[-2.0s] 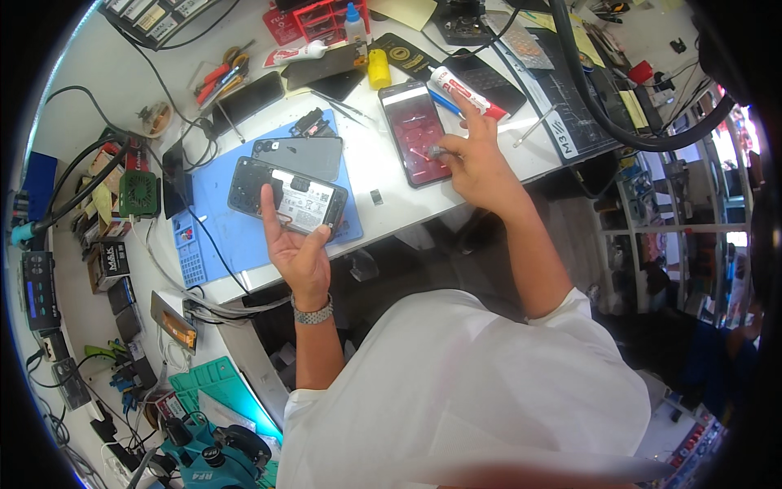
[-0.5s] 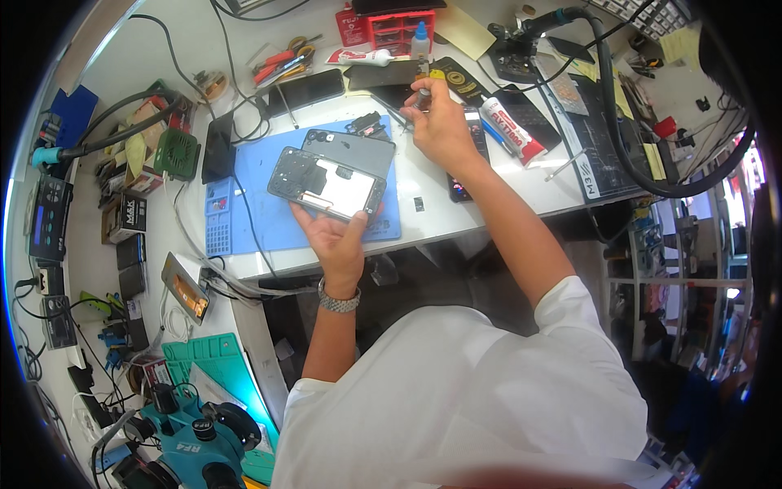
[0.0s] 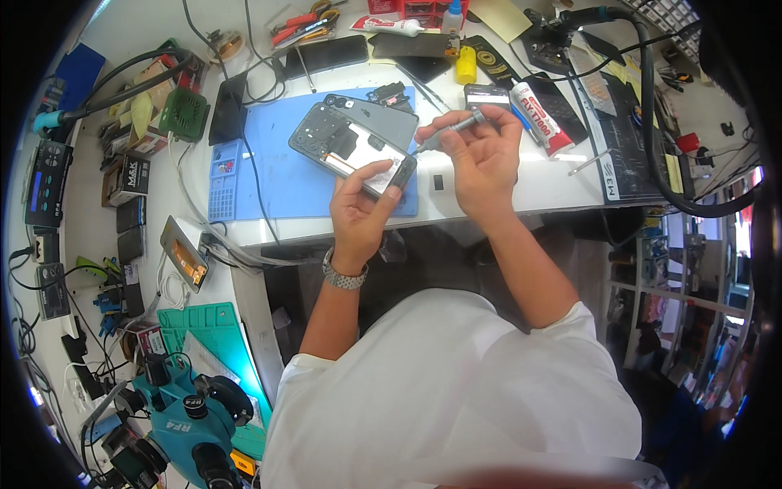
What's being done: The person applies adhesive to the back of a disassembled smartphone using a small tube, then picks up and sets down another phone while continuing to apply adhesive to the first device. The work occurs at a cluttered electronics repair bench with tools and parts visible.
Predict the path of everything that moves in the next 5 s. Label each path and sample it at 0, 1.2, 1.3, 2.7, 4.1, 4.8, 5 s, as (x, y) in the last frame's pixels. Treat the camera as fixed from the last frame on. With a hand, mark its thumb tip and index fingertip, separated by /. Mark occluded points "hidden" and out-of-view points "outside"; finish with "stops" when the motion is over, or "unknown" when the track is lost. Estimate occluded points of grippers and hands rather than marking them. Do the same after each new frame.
gray precision screwdriver: (448, 131) (441, 161) (441, 161) (407, 194) (407, 190) stops
left hand: (395, 192)/(388, 167) (397, 192)/(391, 182) (398, 192)/(390, 181) (382, 192)/(372, 152) stops
right hand: (444, 135)/(476, 107) (432, 169)/(466, 140) (432, 170)/(466, 140) (413, 196)/(411, 192) (402, 202)/(418, 177) (409, 198)/(414, 183) (406, 202)/(412, 185)

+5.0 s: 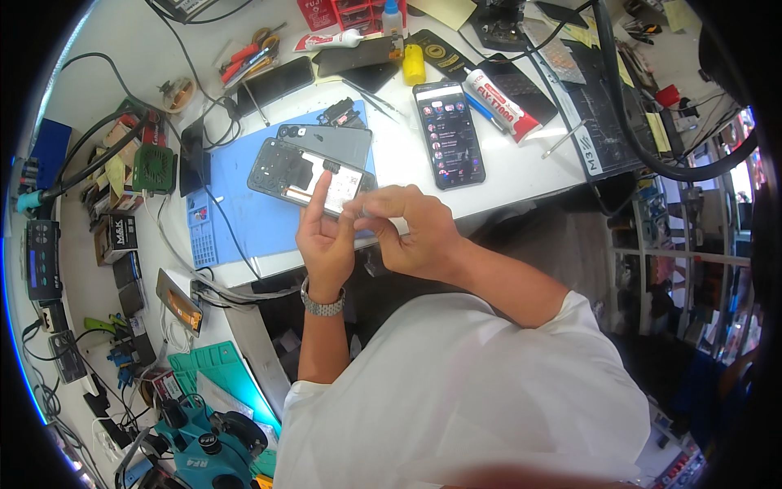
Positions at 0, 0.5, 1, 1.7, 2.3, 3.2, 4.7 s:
opened smartphone with exposed battery: (310, 178) (311, 181) (309, 184) (257, 220) (272, 242) (358, 250) (365, 252)
gray precision screwdriver: (363, 211) (389, 189) (497, 125) (420, 121) (322, 134) (377, 152) (350, 214)
left hand: (350, 213)/(328, 178) (349, 212)/(321, 176) (341, 216)/(318, 179) (292, 237)/(231, 216) (242, 266)/(267, 221) (317, 245)/(367, 231) (362, 254)/(369, 236)
right hand: (368, 225)/(366, 209) (385, 215)/(366, 202) (480, 164)/(462, 143) (406, 136)/(426, 82) (311, 152)/(317, 113) (355, 157)/(396, 117) (369, 221)/(356, 200)

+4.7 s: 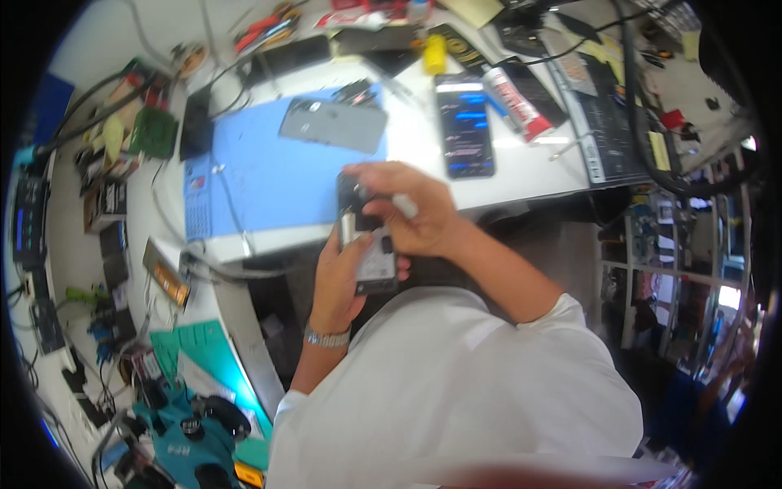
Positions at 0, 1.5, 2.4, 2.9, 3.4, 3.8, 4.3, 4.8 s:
opened smartphone with exposed battery: (369, 235) (353, 243) (370, 230) stops
gray precision screwdriver: (362, 192) hidden (405, 110) (380, 70) (374, 68) (346, 82) (337, 80) (353, 113)
left hand: (367, 236)/(373, 219) (336, 221)/(350, 212) (364, 211)/(370, 204) stops
right hand: (379, 202)/(371, 177) (352, 210)/(353, 194) (387, 127)/(418, 85) (369, 80)/(391, 44) (363, 79)/(373, 51) (353, 108)/(354, 103) (349, 107)/(346, 101) (380, 148)/(365, 141)

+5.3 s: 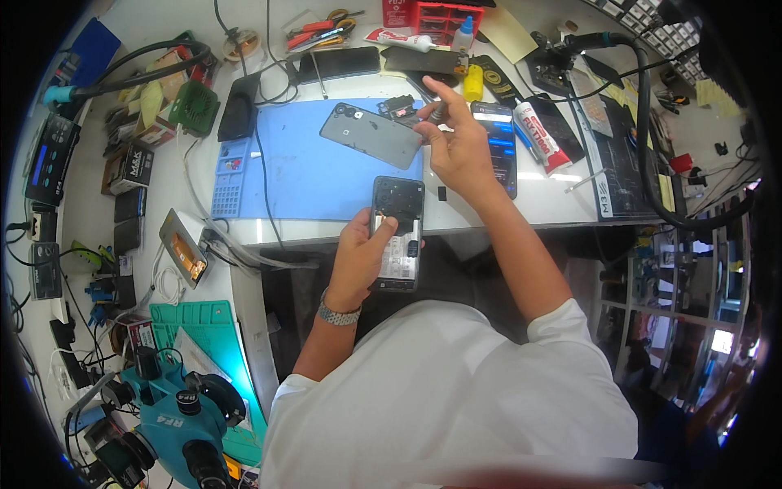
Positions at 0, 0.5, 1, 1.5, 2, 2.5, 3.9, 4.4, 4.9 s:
opened smartphone with exposed battery: (396, 233) (396, 233) (422, 198) (422, 197) (420, 196) (421, 195) (418, 194) (410, 197) (407, 199)
gray precision screwdriver: (436, 114) (431, 120) (481, 143) (471, 153) (472, 157) (475, 157) (465, 162) (449, 164) (457, 160)
left hand: (394, 217)/(401, 211) (394, 217)/(401, 212) (420, 185)/(417, 158) (430, 187)/(429, 176) (429, 188)/(428, 181) (429, 188)/(429, 182) (424, 190)/(420, 184) (414, 186)/(412, 184) (416, 185)/(417, 177)
right hand: (423, 128)/(423, 92) (414, 128)/(438, 89) (460, 145)/(507, 124) (451, 158)/(499, 133) (450, 162)/(498, 137) (449, 166)/(500, 139) (437, 174)/(488, 143) (433, 176)/(467, 142) (441, 170)/(476, 139)

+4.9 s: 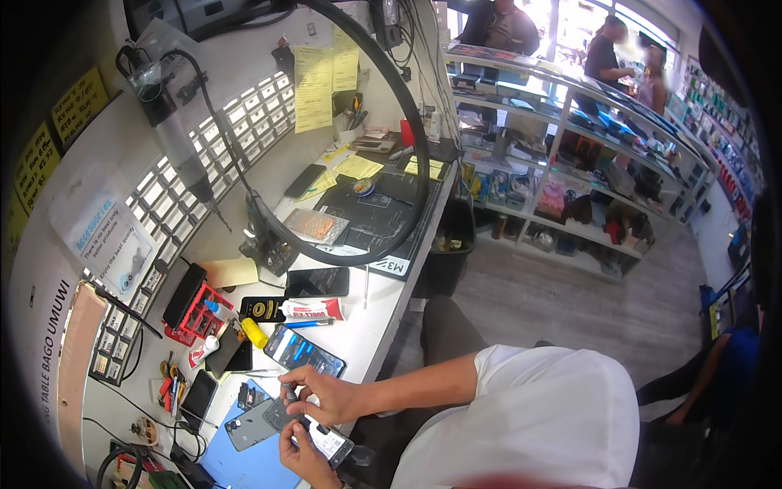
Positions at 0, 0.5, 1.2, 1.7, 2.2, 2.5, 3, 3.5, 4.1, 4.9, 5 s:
opened smartphone with exposed battery: (309, 434) (323, 426) (324, 426) (324, 426) (324, 425) (324, 425) (320, 434) (318, 431) (265, 442) (282, 368) (282, 367)
gray precision screwdriver: (291, 397) (287, 374) (279, 387) (282, 368) (283, 367) (284, 366) (279, 371) (281, 375) (290, 383) (361, 311) (377, 302)
left hand: (301, 424)/(298, 418) (322, 420)/(322, 416) (322, 418)/(324, 414) (324, 418)/(325, 414) (326, 420)/(327, 416) (326, 420)/(327, 416) (320, 424)/(321, 421) (317, 424)/(316, 421) (258, 435)/(255, 434) (279, 359)/(279, 357) (281, 359)/(280, 357)
right hand: (294, 409)/(281, 378) (289, 391)/(280, 362) (285, 400)/(270, 374) (273, 381)/(277, 346) (274, 380)/(278, 346) (276, 380)/(279, 346) (270, 391)/(271, 358) (276, 388)/(269, 362) (298, 399)/(273, 358) (347, 333)/(346, 303) (359, 326)/(369, 305)

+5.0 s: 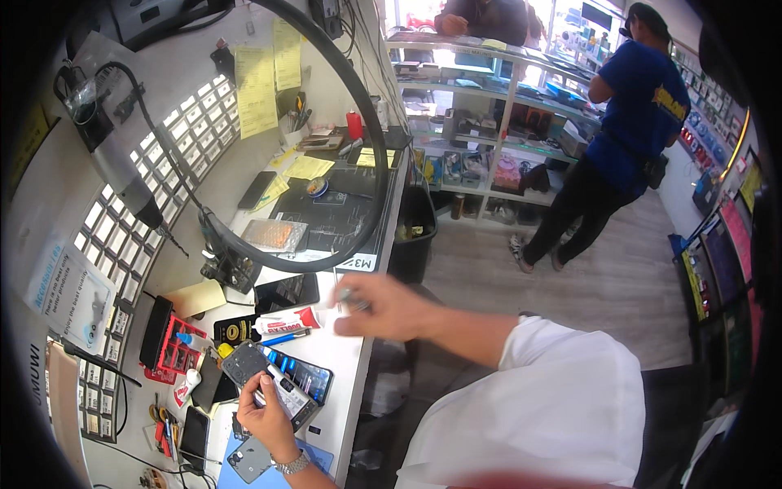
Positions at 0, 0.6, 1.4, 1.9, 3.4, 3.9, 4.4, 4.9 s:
opened smartphone with exposed battery: (269, 385) (288, 378) (299, 378) (299, 380) (314, 381) stops
gray precision screwdriver: (352, 300) (345, 310) (310, 342) (311, 342) (294, 322) (284, 330) (280, 341) (288, 318)
left hand: (265, 377)/(264, 375) (289, 371)/(286, 370) (304, 373)/(301, 371) (306, 374)/(303, 372) (285, 365)/(284, 348) (286, 365)/(294, 351) (288, 366)/(295, 351) (290, 367)/(277, 350)
right hand: (338, 328)/(343, 304) (334, 324)/(326, 315) (307, 358)/(306, 317) (307, 358)/(309, 316) (291, 340)/(294, 300) (284, 341)/(281, 308) (281, 347)/(274, 323) (284, 320)/(293, 286)

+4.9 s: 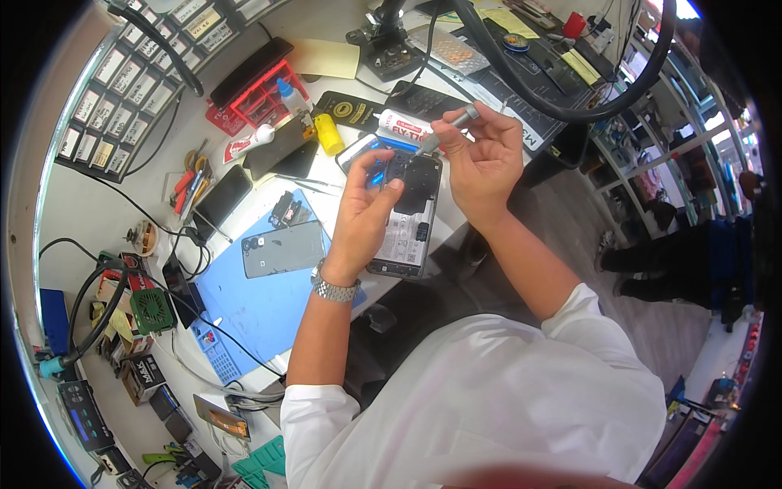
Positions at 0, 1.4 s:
right hand: (438, 131)/(473, 105) (416, 151)/(449, 123)

